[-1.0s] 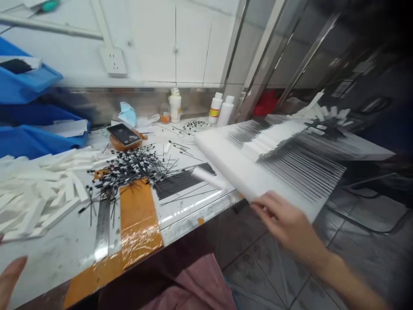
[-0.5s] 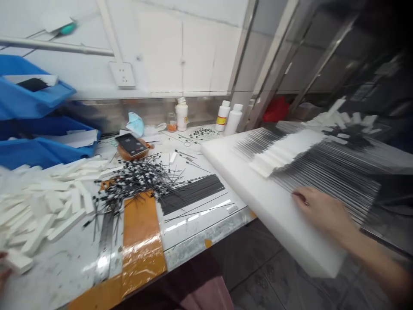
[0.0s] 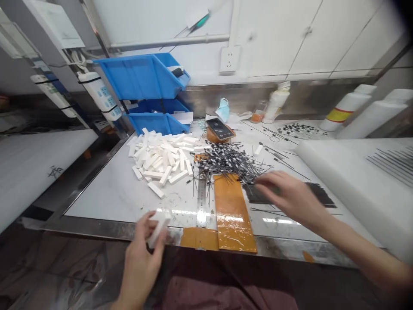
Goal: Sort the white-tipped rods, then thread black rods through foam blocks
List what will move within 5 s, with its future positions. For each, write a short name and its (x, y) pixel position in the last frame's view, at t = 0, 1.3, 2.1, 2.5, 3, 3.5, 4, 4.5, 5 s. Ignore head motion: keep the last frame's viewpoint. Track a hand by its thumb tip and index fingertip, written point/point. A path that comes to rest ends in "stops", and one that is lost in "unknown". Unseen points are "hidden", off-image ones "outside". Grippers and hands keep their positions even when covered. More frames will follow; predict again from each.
white foam block: (158, 231) (210, 288) (224, 287) (230, 301) (227, 301) (215, 307) (206, 306) (207, 294) (200, 287)
white-tipped black rod: hidden (247, 250) (249, 280) (249, 302) (240, 301) (230, 267) (221, 250) (227, 265) hidden
thin black rod: hidden (304, 224) (304, 224) (304, 224) (304, 224) (312, 226) (225, 293) (235, 297) (252, 257)
left hand: (163, 229)/(155, 216) (212, 290)/(209, 272) (231, 292)/(234, 281) (218, 306)/(237, 290) (217, 304)/(231, 292) (222, 304)/(219, 288) (203, 288)/(219, 292) (205, 289)/(207, 281) unknown
right hand: (260, 186)/(257, 186) (255, 258)/(254, 267) (250, 284)/(249, 287) outside (252, 301)/(253, 309) (280, 213)/(281, 218) (246, 301)/(230, 300) outside (256, 258)/(264, 271)

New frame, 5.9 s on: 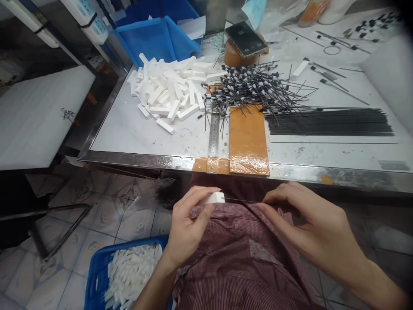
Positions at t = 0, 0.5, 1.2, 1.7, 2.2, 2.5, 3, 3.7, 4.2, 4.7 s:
white foam block: (214, 199) (218, 198) (219, 201) (222, 203) (228, 213) (228, 218) (215, 204) (216, 196) (220, 200) (229, 207)
thin black rod: (247, 201) (251, 201) (254, 203) (256, 204) (258, 213) (254, 216) (268, 207) (265, 175) (253, 202) (257, 207)
left hand: (213, 202)/(220, 192) (214, 202)/(223, 192) (214, 206)/(227, 194) (213, 208)/(228, 196) (211, 217)/(231, 205) (210, 222)/(232, 210) (203, 210)/(219, 199) (221, 200)/(226, 192) (227, 204)/(231, 196) (216, 208)/(236, 200)
right hand: (262, 204)/(266, 208) (267, 203)/(272, 208) (271, 201)/(279, 211) (278, 205)/(279, 211) (272, 210)/(280, 219) (262, 216)/(277, 230) (282, 206)/(287, 214) (270, 180)/(273, 191) (264, 205)/(269, 209) (269, 211)/(276, 215)

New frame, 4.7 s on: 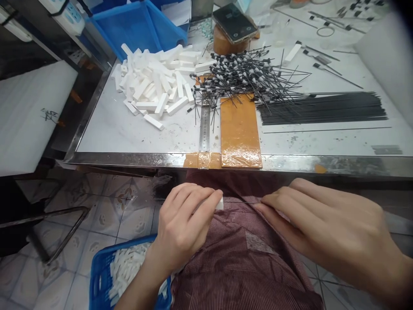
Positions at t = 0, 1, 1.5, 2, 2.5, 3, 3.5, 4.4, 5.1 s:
white foam block: (218, 204) (217, 206) (198, 192) (197, 184) (214, 191) (200, 192) (191, 179) (224, 204) (236, 203)
white-tipped black rod: hidden hidden (197, 216) (195, 207) hidden hidden hidden (182, 189) (190, 191)
thin black rod: (245, 202) (231, 202) (199, 141) (199, 139) (249, 112) (239, 145) (245, 143) (266, 218) (276, 219)
thin black rod: (327, 130) (327, 130) (327, 130) (327, 130) (298, 133) (223, 192) (319, 148) (305, 152) (305, 152)
left hand: (205, 205)/(224, 196) (211, 212)/(222, 200) (203, 175)/(205, 180) (200, 168)/(202, 172) (213, 189)/(222, 185) (203, 190)/(207, 188) (193, 182)/(197, 172) (186, 189)/(192, 191) (195, 189)/(203, 191)
right hand: (259, 205)/(265, 209) (243, 196)/(247, 207) (213, 164)/(200, 154) (210, 163)/(198, 153) (293, 133)/(294, 134) (238, 200)/(223, 198) (275, 157)/(270, 157) (280, 225)/(273, 221) (267, 224)/(269, 210)

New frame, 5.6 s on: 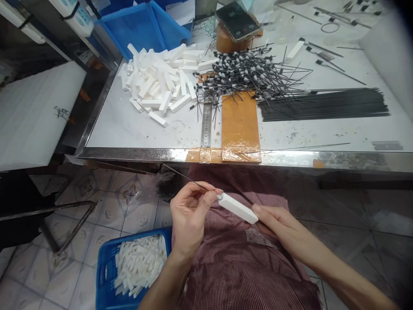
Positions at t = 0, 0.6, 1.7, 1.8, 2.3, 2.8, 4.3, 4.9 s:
white foam block: (238, 208) (230, 200) (220, 194) (221, 193) (218, 191) (222, 190) (220, 192) (220, 193)
white-tipped black rod: (192, 181) (187, 185) (177, 183) (178, 183) (179, 184) stops
thin black rod: (268, 227) (262, 211) (267, 204) (268, 203) (273, 200) (277, 200) (273, 202) (274, 204)
left hand: (214, 190)/(213, 190) (192, 185)/(200, 185) (181, 183)/(188, 183) (181, 183)/(188, 184) (183, 183)/(189, 184) (184, 182)/(191, 182) stops
right hand: (250, 205)/(258, 228) (264, 213)/(260, 213) (310, 205)/(331, 235) (311, 204)/(330, 234) (312, 203)/(313, 213) (321, 197)/(334, 225) (310, 210)/(311, 209) (317, 201)/(327, 228)

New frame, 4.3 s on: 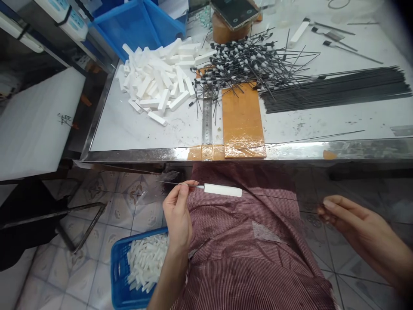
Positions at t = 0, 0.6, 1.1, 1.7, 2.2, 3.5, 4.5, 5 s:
white foam block: (223, 190) (223, 191) (223, 189) (223, 192) (239, 200) (237, 199) (241, 194) outside
white-tipped black rod: (182, 184) (184, 185) (184, 185) (183, 184) (191, 181) (192, 184) (198, 178) outside
thin black rod: (279, 198) (281, 200) (281, 198) (280, 202) (275, 214) (267, 208) (283, 211) hidden
left hand: (186, 183)/(192, 183) (189, 183)/(191, 183) (186, 182)/(192, 181) (186, 183)/(192, 183) (212, 187)/(210, 186) (198, 185)/(206, 187) (163, 159)/(174, 153) unknown
right hand: (320, 205)/(321, 203) (328, 195)/(340, 223) (327, 195)/(338, 223) (317, 208)/(318, 208) (256, 205)/(251, 207) (271, 213)/(268, 212) (291, 218)/(287, 217) unknown

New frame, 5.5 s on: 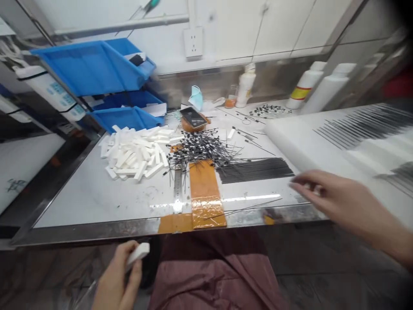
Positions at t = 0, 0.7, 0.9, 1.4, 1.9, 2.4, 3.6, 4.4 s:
thin black rod: (247, 208) (247, 208) (247, 208) (247, 208) (247, 208) (247, 208) (234, 217) (216, 245)
white foam block: (137, 254) (160, 267) (177, 260) (185, 274) (188, 268) (192, 266) (177, 274) (186, 274)
white-tipped black rod: hidden (211, 199) (218, 256) (221, 232) (221, 234) (211, 262) (195, 233) (207, 232)
left hand: (142, 257)/(140, 246) (171, 257)/(170, 245) (195, 252)/(194, 249) (198, 266)/(199, 260) (193, 266)/(195, 256) (193, 270)/(199, 255) (183, 271)/(184, 265) (181, 269)/(195, 268)
right hand: (278, 183)/(277, 183) (234, 200)/(237, 204) (245, 256)/(238, 256) (225, 235)/(228, 241) (224, 235)/(229, 248) (218, 263)/(216, 267) (234, 222)/(234, 225) (222, 251)/(221, 256)

